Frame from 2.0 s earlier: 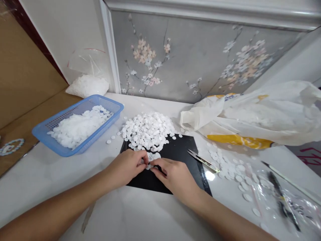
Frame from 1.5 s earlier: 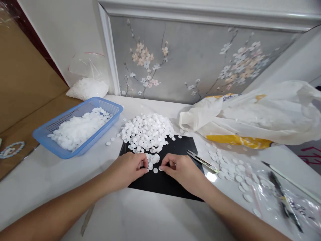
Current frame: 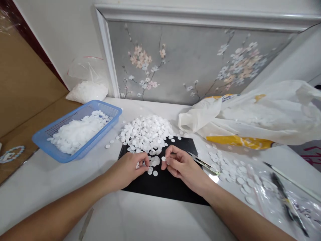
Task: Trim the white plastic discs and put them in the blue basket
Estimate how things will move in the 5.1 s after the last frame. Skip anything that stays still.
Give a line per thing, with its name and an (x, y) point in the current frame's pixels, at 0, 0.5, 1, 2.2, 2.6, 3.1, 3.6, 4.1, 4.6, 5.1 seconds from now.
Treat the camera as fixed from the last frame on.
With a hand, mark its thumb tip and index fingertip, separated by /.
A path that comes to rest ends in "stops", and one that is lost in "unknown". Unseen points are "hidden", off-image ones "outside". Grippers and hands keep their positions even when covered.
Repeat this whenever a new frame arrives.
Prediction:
handful of white plastic discs: (140, 164) (130, 161) hidden (141, 165) (144, 170) (145, 173) (144, 172) (140, 161) (136, 157) (137, 167)
handful of white plastic discs: (165, 159) (168, 165) hidden hidden hidden hidden (169, 165) (169, 163) (169, 162) (169, 160)
left hand: (148, 166)/(148, 168) (137, 157)/(139, 156) (150, 172)/(148, 173) (151, 163)/(148, 167) (153, 160)/(150, 166) (156, 161)/(149, 168) (156, 160)/(148, 168) (156, 164)/(154, 164) (151, 157)/(149, 161) (153, 155)/(145, 163)
right hand: (164, 158)/(168, 158) (157, 163)/(158, 167) (157, 169)/(152, 174) (159, 164)/(156, 168) (154, 162)/(154, 167) (153, 164)/(154, 170) (162, 159)/(169, 163) (159, 160)/(168, 160) (160, 163)/(156, 165) (159, 161)/(163, 164)

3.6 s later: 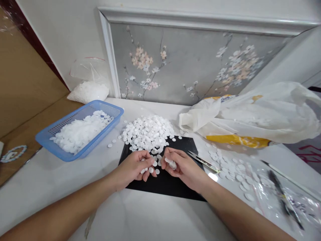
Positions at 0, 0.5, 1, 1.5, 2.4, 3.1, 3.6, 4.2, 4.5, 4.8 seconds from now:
metal thread snips: (204, 162) (204, 162) (204, 162) (204, 162) (204, 162) hidden hidden (198, 151) (191, 159) (173, 175)
handful of white plastic discs: (147, 170) (143, 159) (139, 156) (141, 165) (142, 159) hidden hidden hidden hidden hidden
white plastic disc: hidden hidden hidden hidden hidden hidden hidden (169, 180) (162, 170) (162, 171)
left hand: (158, 158)/(151, 166) (159, 161)/(157, 162) (154, 155)/(151, 159) (156, 153)/(148, 161) (158, 161)/(156, 160) (130, 132)/(128, 136) unknown
right hand: (164, 157)/(171, 161) (161, 157)/(170, 158) (162, 162)/(158, 164) (161, 159)/(165, 163) (163, 166)/(165, 168) (143, 128)/(142, 129) (115, 118)/(108, 114) (199, 153)/(195, 155) (188, 158)/(180, 148) (177, 174)/(166, 160)

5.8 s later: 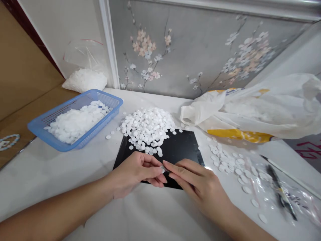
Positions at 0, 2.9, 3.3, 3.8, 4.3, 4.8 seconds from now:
metal thread snips: (170, 171) (196, 161) (192, 151) (175, 166) (173, 168) (173, 168)
left hand: (167, 168)/(166, 173) (158, 164)/(156, 166) (168, 164)/(164, 160) (164, 160)/(163, 162) (166, 161)/(165, 164) (166, 163)/(167, 165)
right hand: (175, 174)/(162, 163) (196, 146)/(195, 141) (189, 151)/(186, 156) (178, 165)/(166, 153) (176, 168)/(164, 159) (175, 169)/(164, 159)

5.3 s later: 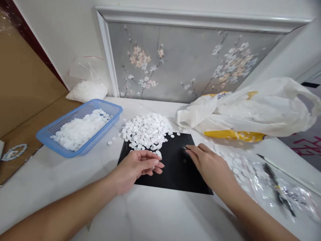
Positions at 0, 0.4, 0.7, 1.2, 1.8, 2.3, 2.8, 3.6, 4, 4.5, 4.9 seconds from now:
metal thread snips: (187, 149) (190, 155) (193, 160) (193, 160) (193, 160) (193, 160) (193, 160) (195, 161) (195, 162) (199, 145) (168, 155)
white plastic disc: hidden hidden hidden hidden hidden hidden hidden (162, 170) (158, 170) (157, 163) (155, 157)
left hand: (161, 160)/(159, 161) (141, 136)/(140, 145) (146, 156)/(146, 159) (152, 161)/(153, 166) (145, 143)/(147, 149) (145, 146)/(147, 151) (147, 152)/(148, 154) (160, 160)/(161, 169) (152, 158)/(157, 158) (160, 168)/(156, 177) (156, 154)/(154, 157)
right hand: (188, 149)/(186, 147) (172, 152)/(172, 155) (155, 161)/(159, 165) (169, 153)/(169, 156) (170, 199)/(166, 162) outside/(155, 212) (173, 171)/(166, 172) (169, 162)/(168, 165) (192, 156)/(195, 155) (193, 144)/(186, 143) (169, 157)/(160, 147)

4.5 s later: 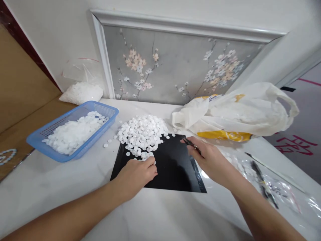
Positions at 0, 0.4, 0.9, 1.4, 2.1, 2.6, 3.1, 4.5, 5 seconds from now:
metal thread snips: (193, 147) (164, 157) (159, 162) (160, 163) (161, 163) (187, 152) (193, 159) stops
left hand: (157, 170)/(153, 179) (152, 156)/(151, 159) (155, 162)/(158, 161) (156, 163)/(157, 164) (156, 164)/(158, 165) (140, 144)/(139, 151) (137, 142)/(134, 154) (136, 151)/(133, 151) (142, 165)/(138, 164)
right hand: (187, 146)/(181, 145) (166, 159)/(157, 149) (164, 165)/(155, 154) (163, 165)/(154, 156) (166, 161)/(159, 154) (181, 150)/(183, 153) (165, 227)/(154, 228) (147, 163)/(144, 163) (148, 162)/(146, 164)

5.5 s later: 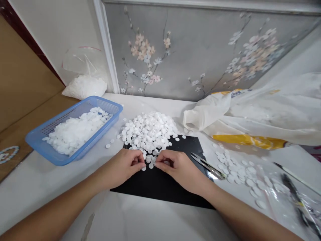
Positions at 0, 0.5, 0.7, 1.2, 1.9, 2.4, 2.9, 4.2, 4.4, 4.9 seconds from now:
left hand: (145, 163)/(142, 169) (144, 148)/(141, 156) (145, 164)/(144, 165) (149, 166)/(147, 167) (148, 160)/(150, 155) (150, 158)/(147, 160) (157, 165)/(154, 173) (137, 154)/(134, 160) (136, 163)/(134, 165) (144, 162)/(140, 167)
right hand: (158, 163)/(160, 168) (154, 165)/(152, 167) (154, 168)/(153, 171) (162, 154)/(162, 156) (161, 155)/(162, 163) (156, 164)/(156, 166) (158, 154)/(162, 165) (209, 162)/(220, 169) (226, 161)/(232, 168) (161, 164)/(160, 168)

